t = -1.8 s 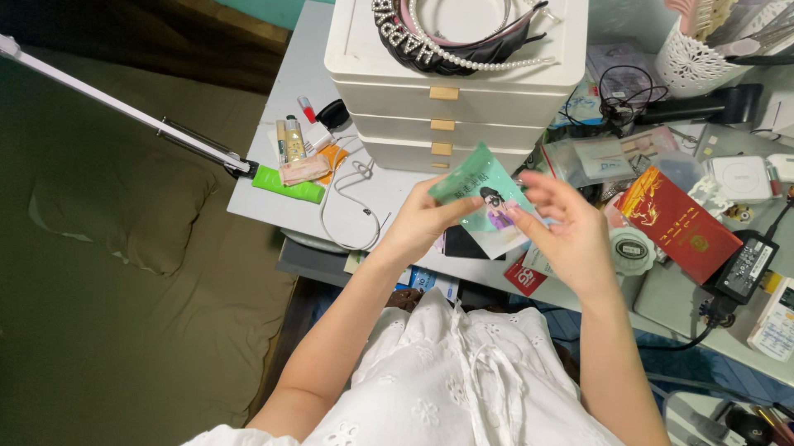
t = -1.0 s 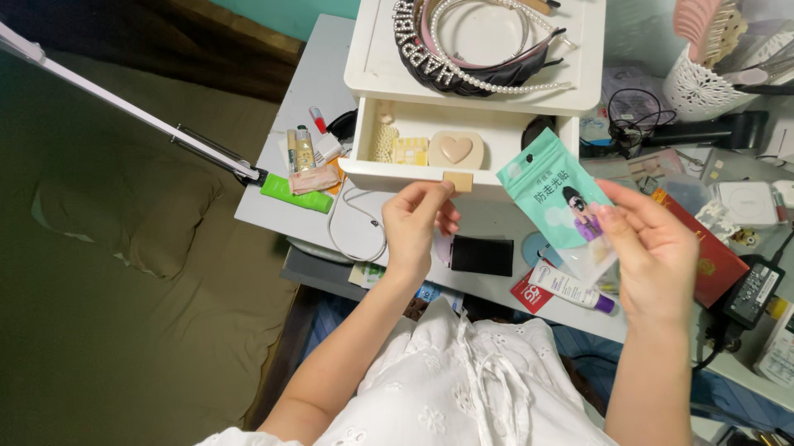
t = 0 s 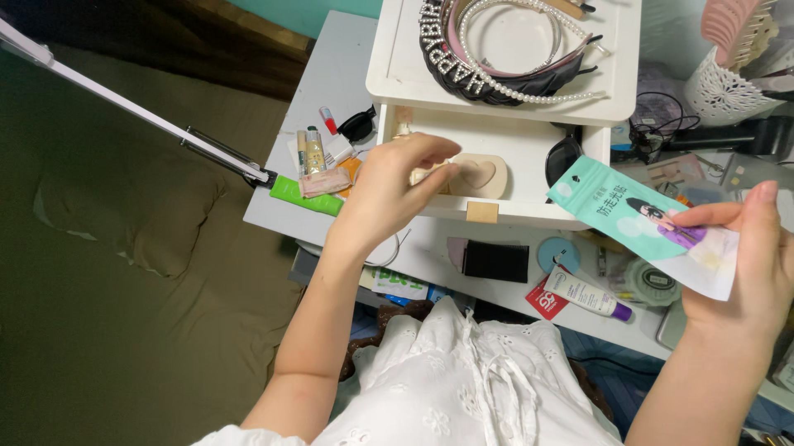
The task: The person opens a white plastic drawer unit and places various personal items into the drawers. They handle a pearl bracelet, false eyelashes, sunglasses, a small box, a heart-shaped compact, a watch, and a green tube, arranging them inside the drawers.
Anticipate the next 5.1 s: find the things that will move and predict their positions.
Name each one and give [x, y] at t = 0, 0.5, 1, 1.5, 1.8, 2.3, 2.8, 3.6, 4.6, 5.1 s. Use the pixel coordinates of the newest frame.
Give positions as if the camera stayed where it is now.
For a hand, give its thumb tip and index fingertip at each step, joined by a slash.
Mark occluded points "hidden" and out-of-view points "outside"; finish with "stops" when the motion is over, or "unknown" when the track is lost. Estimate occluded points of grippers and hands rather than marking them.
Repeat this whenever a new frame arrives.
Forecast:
teal fashion tape packet: [648, 227] [636, 224] [490, 149] [482, 135] [482, 135] [520, 150] [528, 160] stops
beige compact with heart lid: [479, 176] [418, 155] [359, 135] [342, 154] [368, 168] [433, 157] [468, 141] [435, 134] stops
small yellow patterned box: [437, 173] [437, 173] [437, 173] [403, 167] [390, 169] [390, 169] [390, 169] [390, 169] [390, 169] [398, 169]
cream pearl-beaded accessory: [402, 162] [402, 162] [402, 162] [402, 162] [402, 162] [402, 162] [402, 162] hidden [346, 163] [367, 153]
left hand: [451, 169]/[448, 151] [512, 184]/[493, 162] [322, 116]/[338, 128] [306, 136]/[322, 143] [339, 137]/[350, 150] [425, 127]/[417, 136] [458, 145]/[444, 128] [395, 166]/[401, 163] [342, 139]/[340, 126] [357, 137]/[354, 123]
right hand: [768, 207]/[694, 232] [741, 186]/[674, 220] [495, 170]/[495, 146] [422, 188]/[431, 158] [438, 171]/[450, 160] [471, 200]/[498, 157] [468, 167]/[476, 124] [458, 174]/[458, 148] [423, 182]/[420, 177] [385, 176]/[390, 174]

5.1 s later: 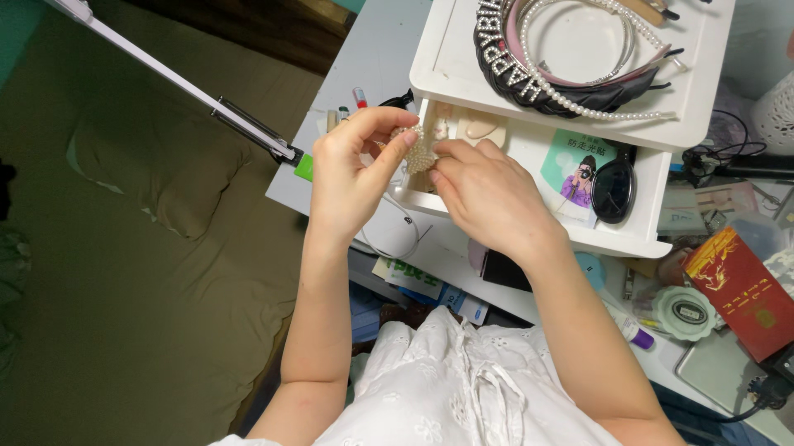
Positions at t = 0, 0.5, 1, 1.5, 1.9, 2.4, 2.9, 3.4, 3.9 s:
small yellow patterned box: [465, 182] [460, 176] [501, 191] [491, 190] [498, 191] stops
cream pearl-beaded accessory: [417, 150] [426, 165] hidden hidden hidden [441, 170] stops
left hand: [412, 133]/[410, 117] [431, 141]/[433, 127] [448, 149]/[452, 143] [425, 158]/[432, 148] [513, 229]/[508, 206] [684, 390]/[703, 378] [689, 329]/[666, 319] outside outside
right hand: [434, 178]/[437, 175] [433, 210]/[437, 193] [460, 228]/[485, 186] [461, 237]/[493, 187] [515, 261]/[532, 193] [680, 373]/[704, 349] [732, 349]/[744, 337] [751, 328]/[731, 296] outside

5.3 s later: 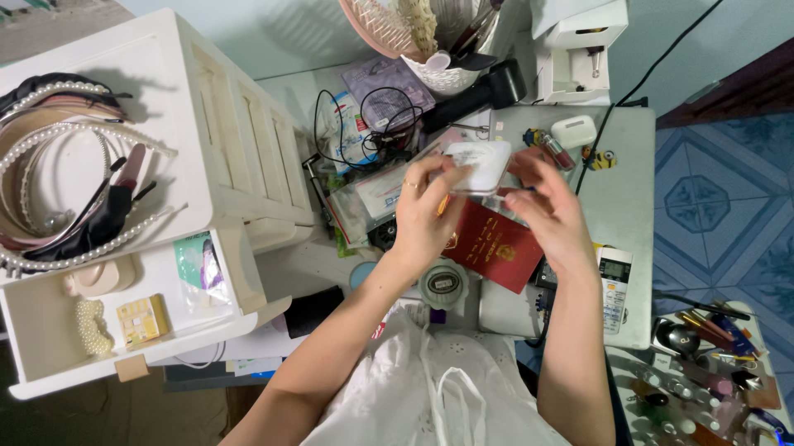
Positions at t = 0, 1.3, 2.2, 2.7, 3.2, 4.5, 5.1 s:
white square case: [478, 167] [443, 217] [491, 193] stops
red booklet with gold print: [491, 243] [549, 170] [541, 208] stops
silver metal watch: hidden hidden hidden [405, 183] [355, 264] [109, 308] outside
left hand: [459, 197]/[466, 170] [423, 226]/[417, 222] [360, 243]/[347, 215] [361, 264]/[341, 234] [332, 309]/[350, 285] [80, 325]/[96, 314] [17, 382]/[19, 344]
right hand: [516, 196]/[525, 157] [515, 220]/[563, 201] [405, 207]/[415, 196] [401, 185]/[414, 177] [367, 271]/[370, 240] [110, 315]/[92, 291] outside

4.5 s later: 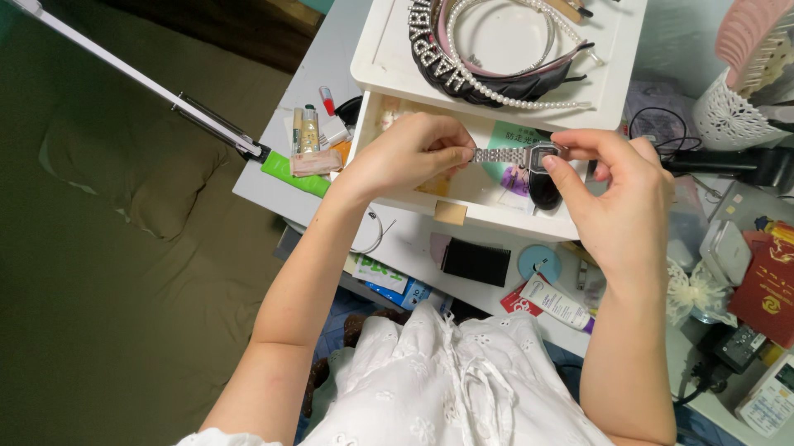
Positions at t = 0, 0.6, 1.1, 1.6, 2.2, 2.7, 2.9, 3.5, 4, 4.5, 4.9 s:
small yellow patterned box: [435, 183] [435, 183] [435, 183] [426, 171] hidden hidden hidden [416, 126] stops
silver metal watch: [531, 157] [525, 147] [498, 127] [497, 135] [450, 180] [451, 183] [453, 188] [440, 186] [442, 186] [447, 191] [437, 189]
left hand: [469, 156]/[468, 154] [449, 172]/[459, 142] [399, 204]/[414, 192] [427, 170]/[430, 152] [432, 163]/[443, 133] [423, 172]/[428, 160] [429, 174]/[433, 164] [416, 172]/[421, 166] [415, 180]/[417, 168] [421, 178]/[423, 169] [590, 172]/[592, 113]
right hand: [550, 164]/[565, 135] [542, 138]/[561, 112] [516, 95]/[535, 87] [485, 104]/[489, 86] [447, 175]/[455, 152] [462, 185]/[470, 172] [470, 191]/[475, 182] [462, 196]/[463, 189] [463, 192]/[467, 188] [464, 190]/[473, 190] [536, 182]/[528, 175]

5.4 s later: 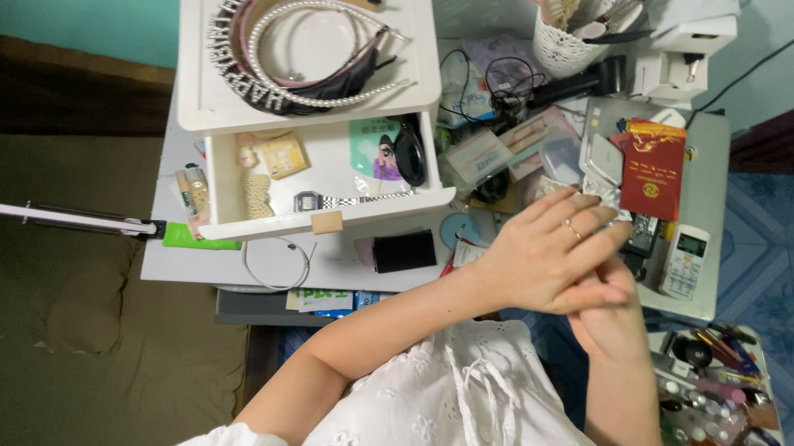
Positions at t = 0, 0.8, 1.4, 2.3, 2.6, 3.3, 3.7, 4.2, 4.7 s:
clear zip bag with DHC packet: [478, 159] [500, 149] [485, 144] [558, 132] stops
clear contact lens case: hidden hidden hidden hidden [494, 143] [524, 170] [529, 189] [409, 206] [275, 179]
small flat white and green packet: hidden hidden hidden hidden hidden [487, 165] [493, 173] [356, 220] [163, 221]
left hand: [629, 296]/[626, 224] [483, 118]/[510, 122] [504, 202]/[491, 205] [476, 207]/[473, 197] [482, 206]/[482, 202] [497, 172]/[492, 169] [503, 187]/[531, 202] [360, 221]/[373, 198] [187, 202]/[177, 195]
right hand: [581, 252]/[572, 220] [547, 180]/[540, 178] [532, 140]/[519, 127] [486, 189]/[481, 142] [507, 147]/[502, 129] [530, 173]/[545, 153] [549, 200]/[553, 180] [417, 219]/[424, 184] [281, 192]/[275, 167]

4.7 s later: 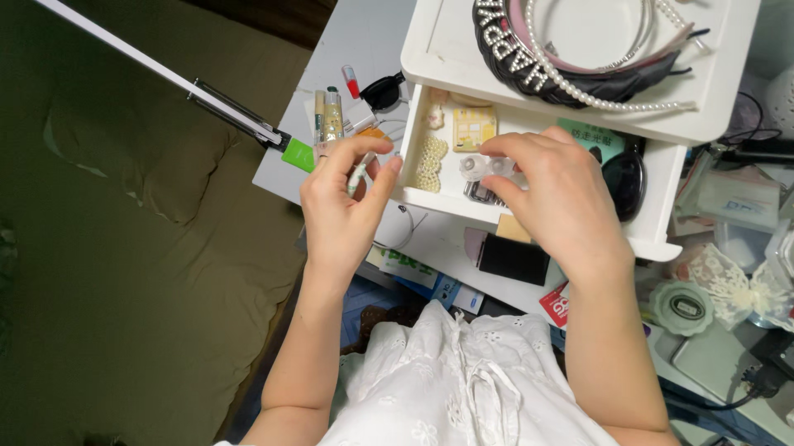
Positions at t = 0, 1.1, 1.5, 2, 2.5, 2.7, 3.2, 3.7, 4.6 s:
clear contact lens case: [485, 166] [456, 166] [456, 166] [456, 166] [456, 166] [453, 164] [447, 160] [440, 156] [463, 172]
small flat white and green packet: [361, 172] [408, 148] [486, 180] [501, 167] [427, 144] [413, 156] [426, 169] hidden hidden
left hand: [391, 161]/[383, 149] [424, 153]/[411, 115] [501, 193]/[513, 182] [398, 135]/[395, 126] [402, 158]/[405, 139] [399, 162]/[401, 142] [404, 174]/[412, 162] [412, 184]/[412, 176] [415, 184]/[423, 171]
right hand: [486, 182]/[491, 153] [472, 188]/[467, 170] [518, 188]/[514, 160] [530, 176]/[533, 158] [451, 164]/[448, 149] [420, 171]/[421, 161] [441, 173]/[442, 151] [448, 163]/[454, 138] [492, 153]/[489, 146]

